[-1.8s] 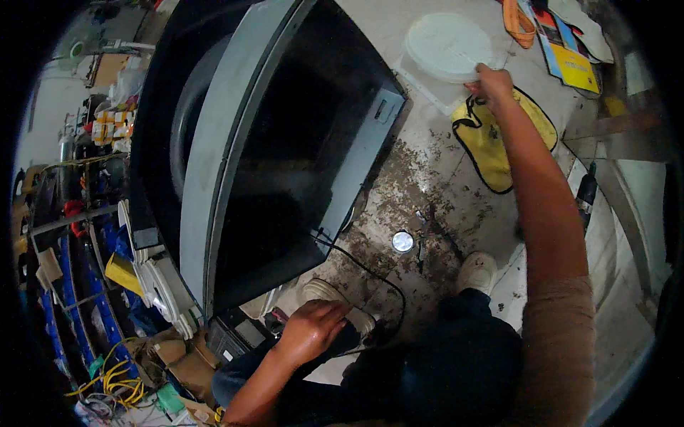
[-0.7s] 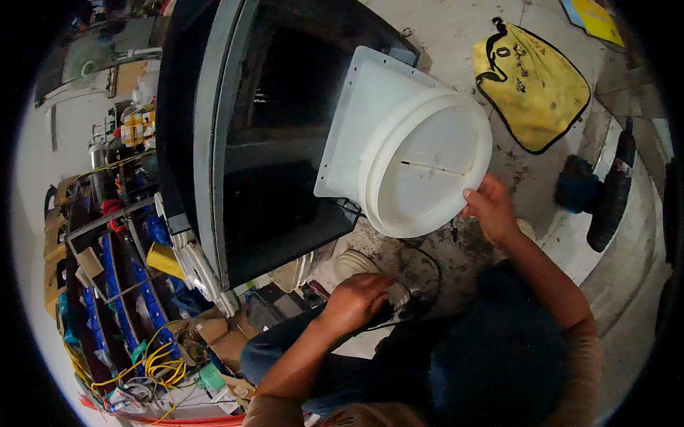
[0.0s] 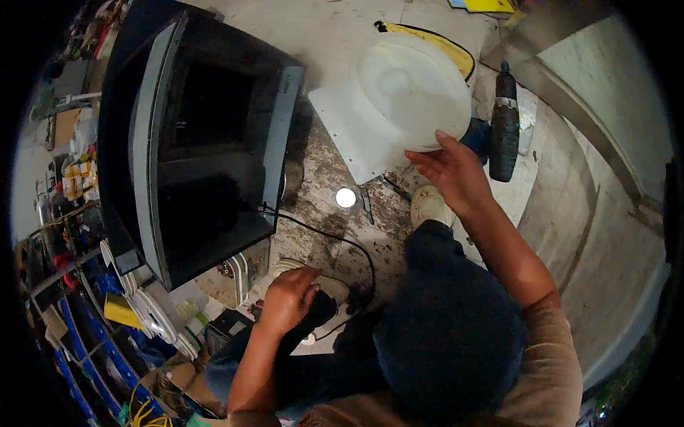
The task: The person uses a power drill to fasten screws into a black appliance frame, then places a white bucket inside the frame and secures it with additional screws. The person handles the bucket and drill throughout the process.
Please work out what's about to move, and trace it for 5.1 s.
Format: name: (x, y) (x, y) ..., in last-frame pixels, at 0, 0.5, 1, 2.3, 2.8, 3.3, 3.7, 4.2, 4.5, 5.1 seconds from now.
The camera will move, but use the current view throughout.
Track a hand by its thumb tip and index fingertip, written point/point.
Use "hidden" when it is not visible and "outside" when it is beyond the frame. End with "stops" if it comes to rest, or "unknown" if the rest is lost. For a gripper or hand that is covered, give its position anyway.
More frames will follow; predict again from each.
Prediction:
white plastic bucket-like duct adapter: (395, 105) (370, 127) (372, 132) (244, 115) (243, 118) (238, 115) (251, 120) (271, 159) (253, 131) (247, 116)
left hand: (315, 290)/(318, 274) (312, 289)/(315, 274) (313, 287)/(315, 271) (317, 290)/(319, 273) (318, 290)/(319, 274) (318, 290)/(320, 274) (317, 290)/(319, 272) (310, 285)/(307, 266) (297, 247)/(273, 213) (260, 173)/(254, 168)
right hand: (440, 134)/(425, 136) (400, 183)/(410, 161) (429, 179)/(418, 160) (300, 128)/(289, 116) (296, 128)/(284, 116) (281, 121)/(272, 117) (301, 122)/(293, 115) (348, 115)/(334, 93) (319, 83)/(293, 67) (287, 69)/(278, 53)

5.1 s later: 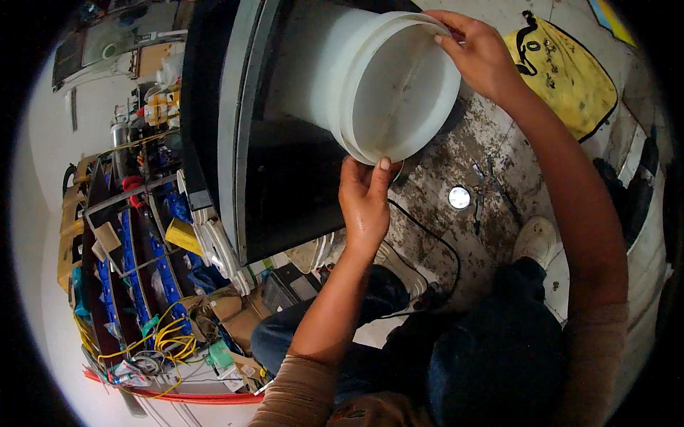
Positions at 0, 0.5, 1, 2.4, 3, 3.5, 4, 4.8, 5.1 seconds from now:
white plastic bucket-like duct adapter: (379, 83) (371, 81) (373, 79) (399, 80) (356, 95) (356, 92) (348, 107) (359, 116) (360, 121)
left hand: (384, 158)/(376, 146) (377, 153)/(368, 145) (380, 151)/(370, 144) (306, 323)/(305, 302) (254, 204)/(218, 163) (235, 226)/(201, 193) (248, 213)/(214, 178) (254, 199)/(220, 159) (253, 202)/(221, 162)
right hand: (438, 38)/(426, 15) (430, 102)/(438, 73) (435, 104)/(443, 74) (443, 70)/(444, 79) (429, 101)/(425, 87) (422, 106)/(419, 84) (428, 117)/(424, 98) (436, 130)/(434, 109) (433, 130)/(432, 113)

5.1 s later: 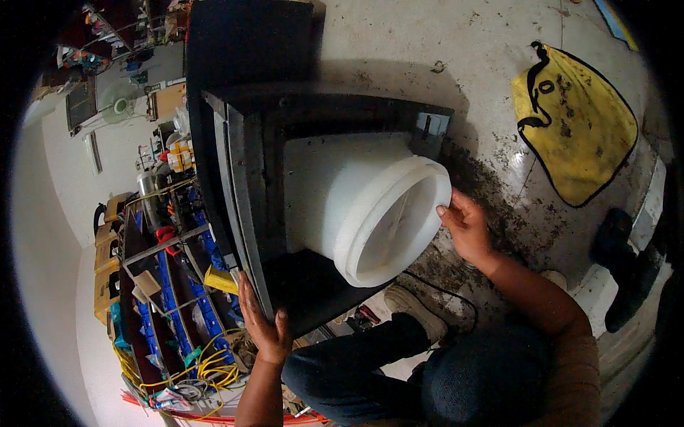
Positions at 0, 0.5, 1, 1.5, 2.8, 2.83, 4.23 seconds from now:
white plastic bucket-like duct adapter: (369, 209) (419, 228) (395, 223) (371, 204) (380, 203) stops
left hand: (281, 308)/(248, 281) (283, 308)/(248, 280) (280, 306)/(247, 281) (382, 307)/(380, 285) (382, 286)/(383, 267) stops
right hand: (440, 211)/(440, 190) (452, 219)/(455, 200) (446, 229)/(450, 206) (434, 211)/(436, 186) (563, 140)/(570, 132) (563, 139)/(570, 131) (569, 142)/(574, 129)

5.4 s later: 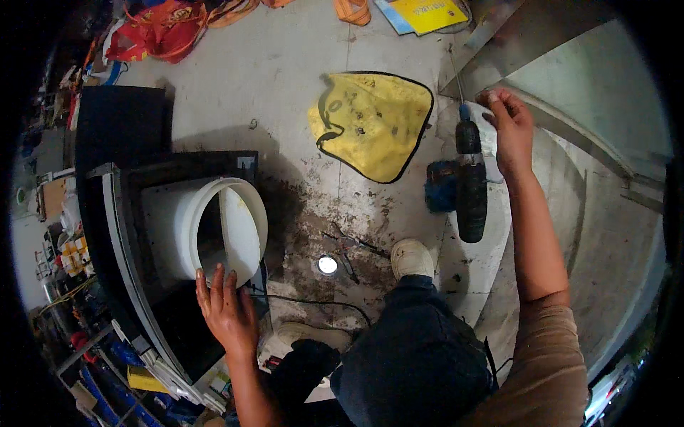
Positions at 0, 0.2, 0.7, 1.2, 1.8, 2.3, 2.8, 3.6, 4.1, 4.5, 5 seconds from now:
black and blue cordless drill: (467, 179) (467, 179) (446, 183) (451, 183) (453, 185) (449, 185) (450, 184) (450, 182) (454, 185) (436, 208) (379, 220)
small metal screw: (488, 96) (469, 87) (421, 71) (379, 60) (379, 65) (375, 67) (376, 67) (379, 64) (381, 62) (321, 101) (241, 168)
right hand: (486, 99)/(481, 95) (464, 101)/(456, 100) (419, 107)/(413, 112) (376, 50)/(374, 56) (375, 57)/(373, 66) (369, 59)/(370, 69) (369, 59)/(369, 67) (457, 123)/(453, 111) (446, 204)/(443, 180) (431, 234)/(426, 210) (386, 245)/(373, 230)

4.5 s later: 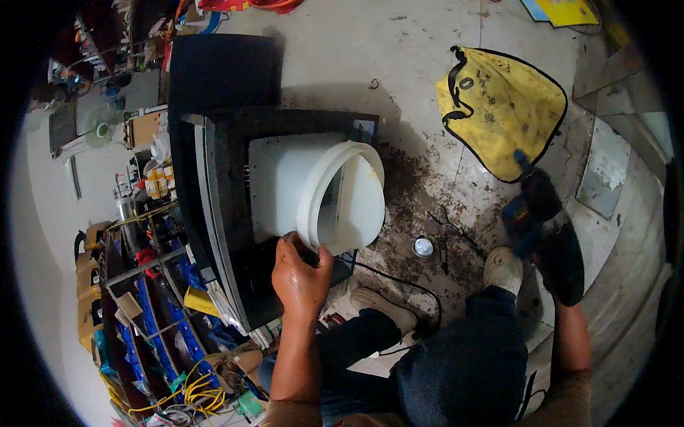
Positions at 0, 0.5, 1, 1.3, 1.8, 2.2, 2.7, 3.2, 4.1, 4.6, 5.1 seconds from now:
white plastic bucket-like duct adapter: (321, 192) (314, 200) (305, 205) (307, 210) (308, 210) (309, 211) (310, 213) (312, 200) (306, 189) (312, 191) (312, 194)
black and blue cordless drill: (549, 230) (494, 225) (468, 215) (464, 214) (460, 217) (462, 220) (461, 218) (452, 205) (444, 177) stops
small metal screw: (455, 75) (359, 130) (339, 146) (334, 148) (334, 149) (335, 151) (336, 150) (332, 138) hidden hidden hidden
left hand: (321, 247)/(299, 237) (314, 278)/(290, 267) (311, 283)/(282, 270) (312, 288)/(283, 276) (317, 291)/(290, 281) (317, 291)/(289, 282) (317, 295)/(288, 281) (311, 281)/(288, 265) (301, 254)/(274, 242) (306, 256)/(279, 244) (310, 258)/(283, 248)
right hand: (535, 254)/(539, 227) (491, 252)/(484, 232) (472, 230)/(464, 212) (468, 230)/(461, 212) (465, 234)/(456, 207) (467, 239)/(458, 212) (466, 238)/(459, 211) (460, 225)/(451, 201) (450, 193)/(443, 176) stops

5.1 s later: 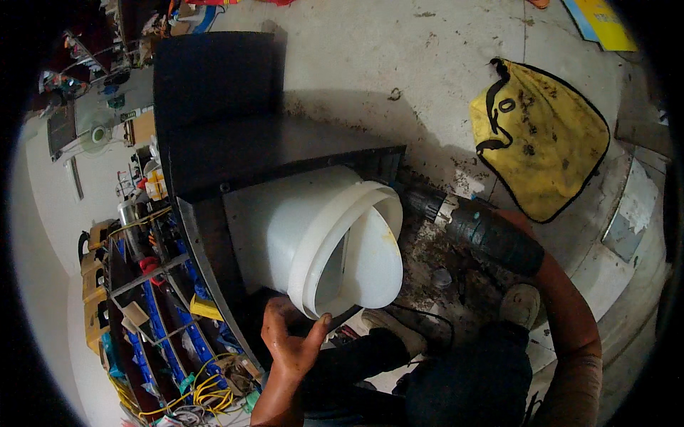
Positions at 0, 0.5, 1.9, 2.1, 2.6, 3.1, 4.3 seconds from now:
left hand: (326, 316)/(296, 308) (324, 316)/(295, 307) (323, 316)/(293, 306) (320, 317)/(290, 308) (323, 314)/(293, 303) (321, 311)/(292, 300) (314, 305)/(286, 292)
right hand: (478, 247)/(472, 219) (479, 241)/(471, 218) (481, 243)/(475, 219) (475, 248)/(468, 224) (478, 245)/(473, 218) (479, 252)/(476, 234) (478, 245)/(475, 218)

